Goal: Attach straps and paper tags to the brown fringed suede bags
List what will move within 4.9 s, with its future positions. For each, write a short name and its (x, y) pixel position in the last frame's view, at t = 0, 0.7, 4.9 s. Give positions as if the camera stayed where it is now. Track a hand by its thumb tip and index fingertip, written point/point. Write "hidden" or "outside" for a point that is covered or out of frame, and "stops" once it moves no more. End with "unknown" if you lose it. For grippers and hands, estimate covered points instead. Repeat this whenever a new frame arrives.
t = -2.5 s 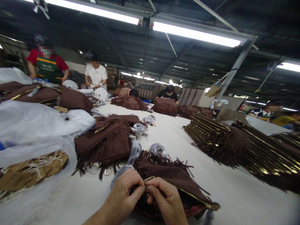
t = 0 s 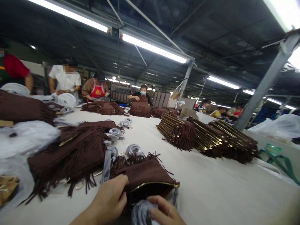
left hand: (120, 195)/(126, 194) (116, 198)/(131, 192) (68, 145)/(68, 142)

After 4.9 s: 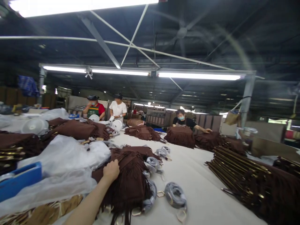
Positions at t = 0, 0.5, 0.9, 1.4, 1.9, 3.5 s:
brown fringed suede bag: (136, 151) (136, 151) (136, 151) (146, 132) (145, 183) outside
left hand: (117, 166)/(116, 162) (120, 160)/(119, 155) (145, 153)/(143, 150) (144, 130)/(143, 131) (141, 170)/(143, 171) (130, 205)/(134, 202)

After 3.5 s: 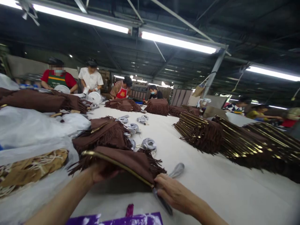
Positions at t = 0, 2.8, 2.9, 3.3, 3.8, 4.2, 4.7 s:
brown fringed suede bag: (124, 164) (137, 167) stops
left hand: (113, 155)/(116, 153) (60, 182)/(70, 180) (49, 179)/(62, 176) (50, 188)/(61, 182) (59, 190)/(70, 185) (59, 190)/(72, 183) (73, 185)/(84, 177)

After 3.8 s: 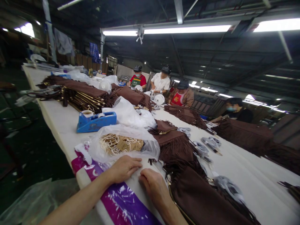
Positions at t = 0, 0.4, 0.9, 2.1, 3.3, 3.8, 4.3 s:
brown fringed suede bag: (206, 201) (206, 201) (206, 201) (206, 201) (230, 216) (247, 219) (247, 219)
coiled strap in plastic wrap: (228, 188) (228, 188) (228, 188) (228, 188) (228, 188) (230, 179) (214, 168)
left hand: (139, 168)/(144, 169) (138, 168)/(144, 168) (152, 175)/(157, 172) outside (217, 195)/(211, 200) (221, 184)/(228, 187) (236, 160)/(216, 164)
right hand: (143, 177)/(141, 179) (189, 212)/outside outside outside outside unknown

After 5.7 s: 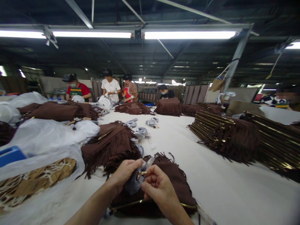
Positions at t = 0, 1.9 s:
brown fringed suede bag: (162, 184) (145, 183)
left hand: (144, 160)/(141, 171) (133, 210)/(132, 202)

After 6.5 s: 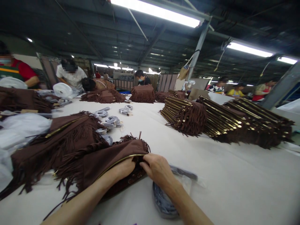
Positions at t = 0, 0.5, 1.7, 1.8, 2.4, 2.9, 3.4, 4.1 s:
brown fringed suede bag: (110, 166) (109, 173) (104, 173) (105, 171) (102, 171) (100, 169) stops
coiled strap in plastic wrap: (168, 199) (165, 197) (159, 194) (158, 191) (156, 192) (155, 188) (156, 188) (152, 191)
right hand: (144, 162)/(144, 165) (153, 147)/(146, 153) (162, 144)/(153, 149) (159, 148)/(155, 152) (145, 160)/(145, 163) (147, 157)/(147, 161) (145, 159)/(145, 163) (142, 160)/(143, 166)

